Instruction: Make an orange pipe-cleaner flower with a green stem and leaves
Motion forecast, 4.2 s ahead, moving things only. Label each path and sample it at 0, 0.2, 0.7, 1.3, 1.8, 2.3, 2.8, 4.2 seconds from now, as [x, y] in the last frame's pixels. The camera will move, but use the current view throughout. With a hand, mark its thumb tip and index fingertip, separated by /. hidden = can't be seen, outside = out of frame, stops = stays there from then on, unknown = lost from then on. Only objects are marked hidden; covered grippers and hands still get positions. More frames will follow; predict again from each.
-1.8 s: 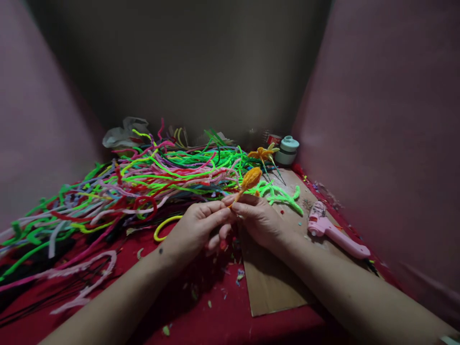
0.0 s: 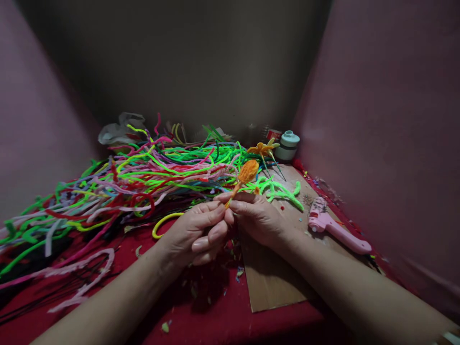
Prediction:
left hand: [230, 207]/[233, 221] [230, 214]/[227, 221] [229, 203]/[230, 215] [224, 211]/[226, 214] [229, 208]/[231, 220] stops
right hand: [231, 205]/[222, 200] [229, 205]/[225, 201] [230, 203]/[221, 200] [227, 206]/[226, 203] [229, 204]/[221, 200] [228, 202]/[221, 200] [230, 203]/[223, 199] [229, 208]/[231, 212]

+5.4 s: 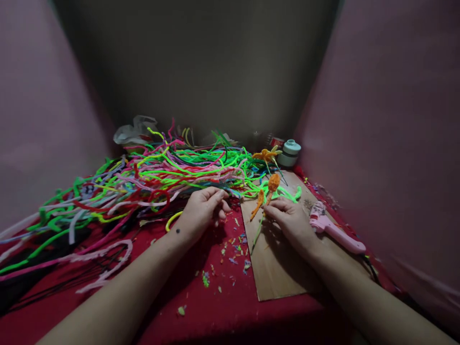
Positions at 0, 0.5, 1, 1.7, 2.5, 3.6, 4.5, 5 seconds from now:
orange pipe-cleaner flower bud: [271, 188] [264, 196] [268, 197] stops
dark green pipe cleaner: hidden hidden hidden hidden [228, 124] [245, 204] stops
left hand: [229, 193]/[229, 199] [239, 212]/[241, 220] [204, 168]/[208, 171] [175, 159]/[180, 160] [181, 145]/[185, 148] [198, 163]/[201, 164] [201, 162]/[202, 166] [195, 149]/[196, 152]
right hand: [264, 207]/[267, 219] [261, 209]/[265, 199] [205, 249]/[198, 250] [218, 239]/[211, 244] [219, 219]/[211, 206] [231, 200]/[222, 210] stops

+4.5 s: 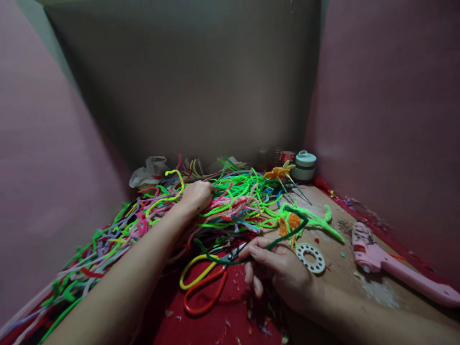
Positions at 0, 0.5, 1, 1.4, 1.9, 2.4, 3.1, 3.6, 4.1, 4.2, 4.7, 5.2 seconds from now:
dark green pipe cleaner: [266, 247] [265, 248] [266, 248] [268, 248] [276, 250] [271, 245] [268, 234] [262, 236] [267, 237] [273, 262] [272, 269] [256, 223]
dark green pipe cleaner: hidden hidden [211, 171] [192, 168] [203, 172] [195, 159] [220, 150] [249, 192] [259, 217] [257, 213] [236, 228] [222, 242]
left hand: [212, 194]/[213, 196] [203, 182]/[205, 184] [195, 169]/[198, 169] [180, 170]/[183, 167] [181, 169]/[183, 168] [175, 147]/[178, 149] [199, 143]/[196, 147] [225, 198]/[220, 201] [246, 246]/[249, 244] [251, 252]/[255, 255] [237, 249]/[242, 251] [251, 286]/[268, 281]
right hand: [249, 248]/[242, 258] [248, 248]/[241, 260] [249, 249]/[242, 260] [249, 249]/[242, 259] [249, 252]/[243, 259] [248, 257]/[242, 255] [249, 247]/[239, 257] [258, 241]/[253, 260] [253, 252]/[247, 259] [254, 256]/[256, 259] [253, 240]/[265, 266] [260, 228]/[254, 236]

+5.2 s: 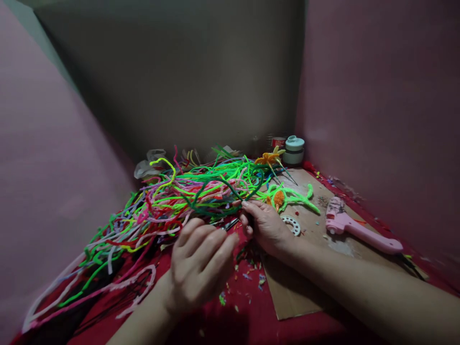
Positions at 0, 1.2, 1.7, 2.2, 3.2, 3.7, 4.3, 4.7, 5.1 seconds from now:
dark green pipe cleaner: [239, 199] [232, 219] [236, 234] [233, 212] [211, 214] [205, 241] [206, 248] stops
dark green pipe cleaner: [208, 213] [218, 211] [230, 254] [221, 235] [203, 217] [202, 242] [204, 248] stops
right hand: [242, 203]/[238, 210] [232, 227]/[230, 228] [234, 218]/[230, 233] [230, 221]/[228, 225] [229, 220]/[231, 234] [240, 207]/[225, 219] [231, 235]/[231, 226] [227, 241]/[225, 231] [217, 254]/[215, 265]

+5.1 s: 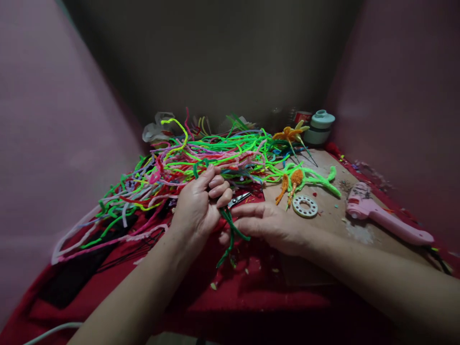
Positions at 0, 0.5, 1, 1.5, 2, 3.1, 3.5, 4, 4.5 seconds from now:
dark green pipe cleaner: [224, 213] [229, 217] [215, 216] [202, 225] [181, 214] [247, 208] [260, 232] [265, 239] [258, 212]
dark green pipe cleaner: [222, 213] [227, 214] [202, 208] [203, 227] [181, 217] [245, 205] [258, 232] [263, 237] [256, 210]
left hand: [215, 167]/[216, 173] [201, 164]/[204, 170] [178, 157]/[180, 162] [203, 166]/[211, 167] [200, 175]/[211, 186] [234, 214]/[222, 228] [251, 226]/[242, 239] [244, 218]/[241, 224] [240, 214]/[246, 212]
right hand: [236, 219]/[232, 230] [232, 232]/[227, 238] [239, 270]/[228, 267] [234, 227]/[222, 216] [254, 197]/[241, 173] [283, 212]/[262, 206] [256, 252]/[250, 236] [254, 219]/[252, 227] [248, 222]/[252, 227]

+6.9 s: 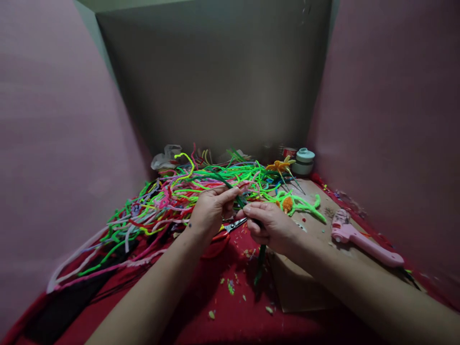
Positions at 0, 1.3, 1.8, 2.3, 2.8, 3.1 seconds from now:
dark green pipe cleaner: [241, 203] [230, 219] [240, 209] [239, 210] [233, 209] [227, 210]
dark green pipe cleaner: [239, 201] [228, 216] [238, 208] [238, 208] [232, 207] [226, 208]
left hand: [241, 188]/[230, 199] [222, 179]/[217, 185] [213, 176]/[214, 183] [242, 204]/[233, 214] [235, 203]/[231, 209] [230, 201]/[223, 206]
right hand: [243, 209]/[240, 217] [235, 236]/[235, 247] [245, 223]/[242, 227] [244, 221]/[239, 226] [241, 229]/[237, 234] [239, 240]/[237, 249]

